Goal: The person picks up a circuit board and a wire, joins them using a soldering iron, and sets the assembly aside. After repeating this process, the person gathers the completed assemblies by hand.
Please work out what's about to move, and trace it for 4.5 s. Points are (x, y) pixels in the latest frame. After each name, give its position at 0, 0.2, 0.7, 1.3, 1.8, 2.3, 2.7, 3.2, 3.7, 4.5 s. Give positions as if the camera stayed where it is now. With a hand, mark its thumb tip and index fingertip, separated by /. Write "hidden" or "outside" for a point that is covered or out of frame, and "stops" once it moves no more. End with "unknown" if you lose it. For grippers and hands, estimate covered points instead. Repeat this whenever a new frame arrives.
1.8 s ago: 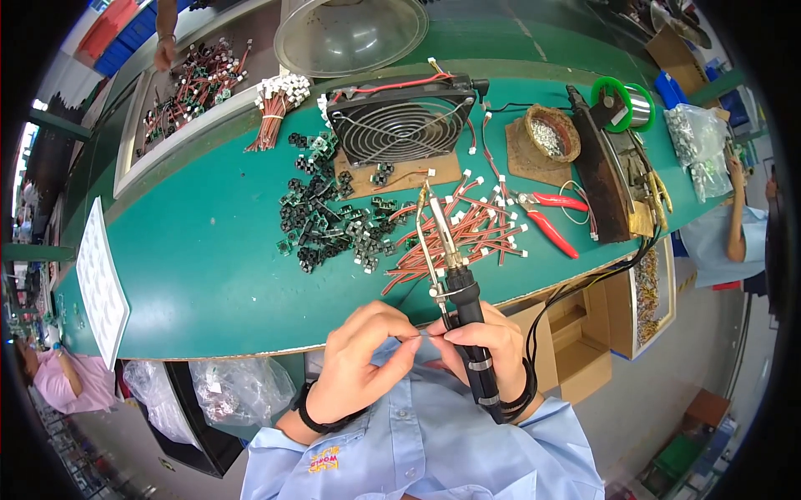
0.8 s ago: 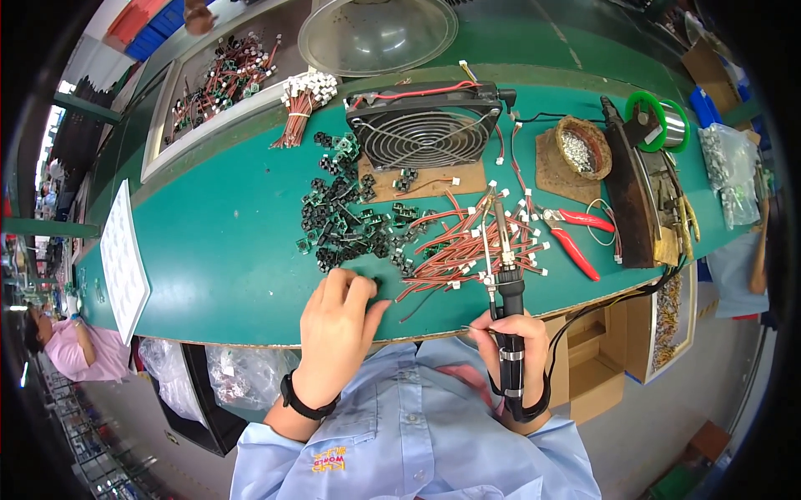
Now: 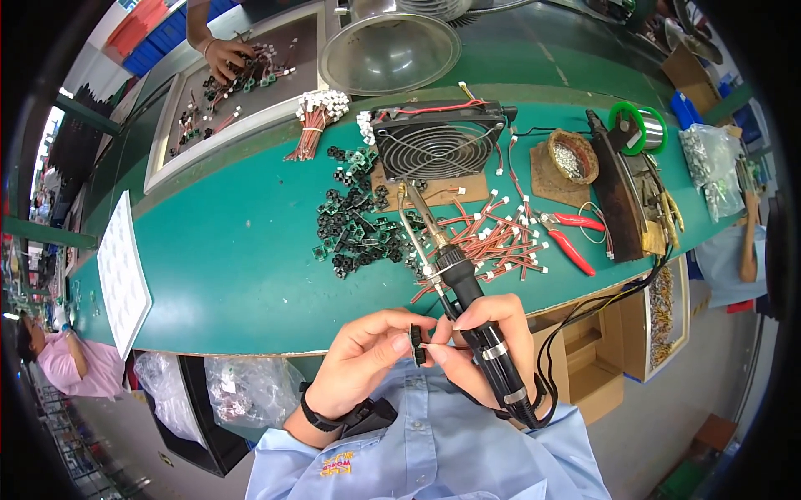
black soldering iron: (466, 287) (450, 291) (450, 294) (453, 294) (452, 291) (460, 292) (472, 288) (510, 285) (486, 360) (469, 365)
small green circuit board: (417, 344) (409, 346) (408, 350) (412, 347) (414, 347) (420, 350) (419, 351) (409, 347) (391, 301) (389, 300)
red-black wire with white plug: (448, 347) (439, 352) (439, 355) (444, 352) (446, 352) (452, 349) (457, 347) (455, 332) (424, 277) (420, 276)
left hand: (405, 341)/(428, 324) (393, 342)/(423, 322) (394, 344)/(423, 325) (400, 342)/(425, 322) (401, 343)/(426, 320) (410, 352)/(425, 333) (407, 357)/(418, 341) (396, 338)/(399, 335) (381, 299)/(379, 300) (385, 302)/(380, 299)
right hand: (434, 350)/(463, 318) (419, 354)/(450, 323) (416, 359)/(447, 330) (425, 355)/(444, 329) (427, 353)/(444, 323) (436, 352)/(452, 320) (439, 353)/(463, 320) (460, 357)/(496, 305) (471, 400)/(495, 357) (460, 394)/(469, 368)

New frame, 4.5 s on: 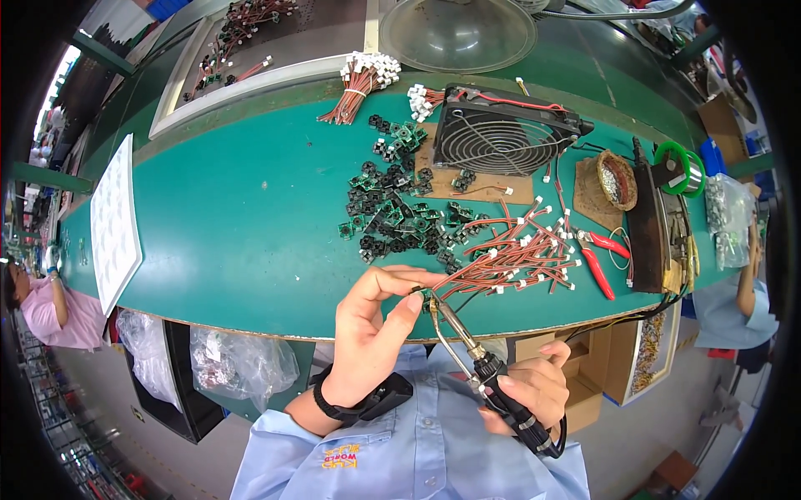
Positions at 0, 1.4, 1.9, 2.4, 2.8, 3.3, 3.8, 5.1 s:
black soldering iron: (492, 375) (494, 376) (617, 288) (611, 322) (495, 313) (532, 289) (529, 329) (530, 306)
small green circuit board: (425, 299) (429, 298) (447, 328) (459, 337) (358, 303) (383, 342) (448, 363) (443, 336)
red-black wire with white plug: (463, 278) (469, 277) (504, 316) (516, 330) (394, 269) (412, 353) (472, 372) (476, 327)
red-black wire with white plug: hidden hidden hidden hidden hidden (484, 300) (466, 333) (493, 355)
left hand: (420, 299)/(416, 296) (422, 295)/(420, 295) (433, 313)/(436, 315) (444, 324)/(445, 322) (344, 302)/(346, 298) (379, 329)/(383, 316) (457, 347)/(457, 344) (435, 342)/(443, 308)
right hand: (476, 402)/(495, 380) (478, 416)/(503, 382) (598, 284)/(629, 265) (586, 330)/(618, 311) (478, 339)/(481, 329) (474, 316)/(497, 314) (480, 350)/(501, 364) (469, 355)/(514, 334)

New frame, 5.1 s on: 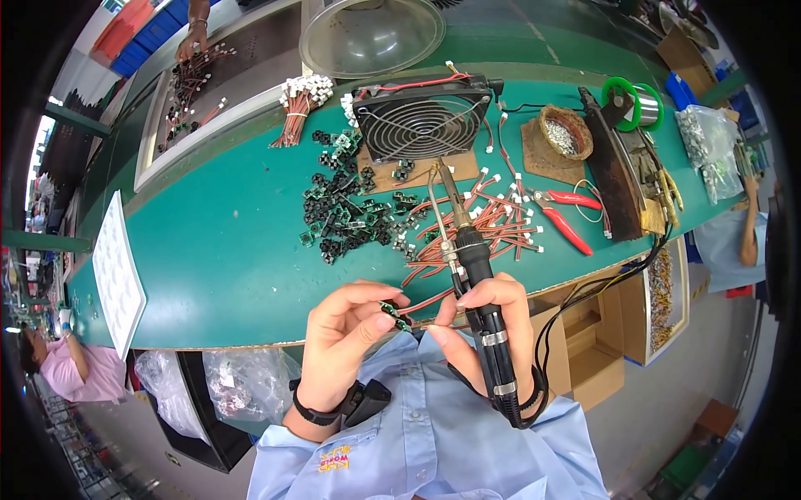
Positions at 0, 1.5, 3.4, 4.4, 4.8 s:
black soldering iron: (477, 272) (458, 280) (471, 269) (503, 332) (474, 339)
small green circuit board: (397, 316) (408, 318) (404, 323) (364, 249) (362, 252)
red-black wire with white plug: (428, 302) (427, 309) (436, 304) (375, 215) (371, 217)
red-black wire with white plug: (448, 327) (443, 337) (450, 330) (415, 235) (408, 237)
left hand: (389, 322)/(392, 289) (382, 321)/(408, 292) (399, 330)/(398, 311) (375, 256)/(367, 258) (376, 263)/(369, 259)
right hand: (428, 331)/(461, 302) (418, 343)/(444, 318) (426, 343)/(458, 303) (484, 367)/(511, 322) (467, 371)/(478, 340)

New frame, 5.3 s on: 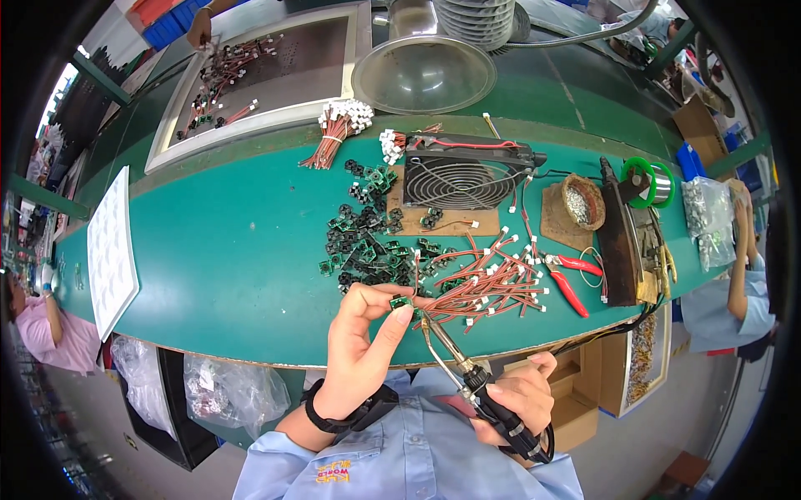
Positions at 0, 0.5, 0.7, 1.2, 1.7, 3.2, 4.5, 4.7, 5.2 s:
black soldering iron: (479, 385) (480, 385) (480, 388) (505, 393) (571, 307) (562, 292) (541, 301) (536, 307) (540, 309)
small green circuit board: (405, 307) (406, 307) (405, 307) (403, 309) (350, 318) (242, 243) stops
red-black wire with white plug: (417, 272) (419, 272) (417, 272) (418, 278) (376, 285) (268, 231) stops
red-black wire with white plug: (448, 297) (449, 298) (449, 298) (447, 302) (411, 313) (272, 241) stops
left hand: (407, 312)/(391, 310) (405, 313)/(398, 306) (405, 312)/(397, 307) (400, 312)/(395, 311) (339, 317)/(341, 312) outside (392, 334)/(396, 312) (419, 331)/(420, 311) (407, 314)/(409, 308)
right hand: (467, 415)/(486, 387) (467, 415)/(487, 388) (465, 418)/(486, 392) (491, 409)/(518, 384) (555, 308)/(578, 285) (540, 298)/(549, 291) (516, 308)/(525, 307) (506, 314)/(519, 315) (507, 320)/(525, 320)

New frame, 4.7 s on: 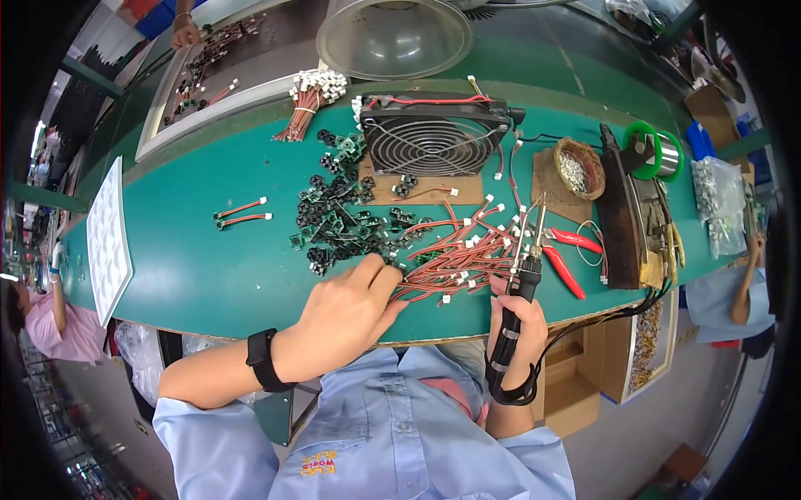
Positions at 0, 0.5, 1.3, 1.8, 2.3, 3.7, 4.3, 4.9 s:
black soldering iron: (524, 285) (529, 288) (485, 317) (482, 319) (489, 316) (487, 321) (500, 323) (463, 313)
red-black wire with white plug: (482, 282) (491, 280) (425, 343) (421, 356) (426, 359) (453, 358) (465, 361) (422, 368)
small green circuit board: hidden hidden hidden hidden hidden hidden (284, 251) (384, 359)
left hand: (393, 308)/(393, 286) (377, 289)/(378, 283) (397, 345)/(391, 336) (396, 356)/(395, 352) (394, 359)/(403, 353) (310, 298)/(311, 279) (287, 267)/(286, 251) (374, 356)/(394, 341)
right hand: (492, 292)/(505, 294) (493, 299)/(511, 299) (432, 347)/(464, 341) (423, 362)/(463, 354) (433, 365)/(474, 353) (438, 362)/(465, 353) (454, 360)/(482, 353) (408, 369)/(451, 351)

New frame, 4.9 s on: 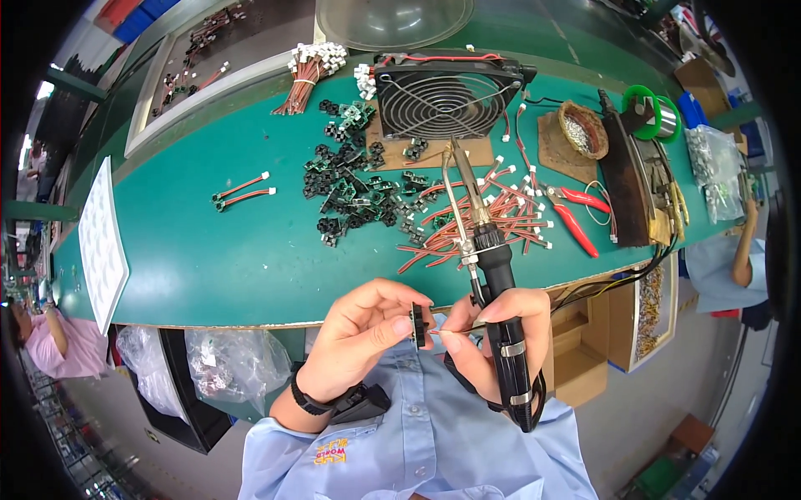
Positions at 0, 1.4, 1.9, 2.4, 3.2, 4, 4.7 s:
black soldering iron: (496, 269) (479, 276) (476, 274) (472, 275) (501, 274) (519, 274) (576, 242)
red-black wire with white plug: (458, 331) (440, 339) (441, 337) (440, 338) (463, 309) (466, 318) (353, 236)
small green circuit board: (417, 325) (413, 336) (415, 335) (417, 339) (433, 314) (435, 324) (320, 261)
left hand: (408, 322)/(424, 306) (398, 333)/(417, 311) (402, 333)/(417, 312) (406, 337)/(419, 316) (425, 320)/(427, 303) (430, 326)/(417, 318) (302, 255)/(302, 257)
right hand: (442, 335)/(488, 308) (424, 344)/(468, 323) (427, 343)/(465, 318) (431, 343)/(465, 313) (445, 332)/(479, 307) (475, 313)/(504, 294) (548, 240)/(562, 237)

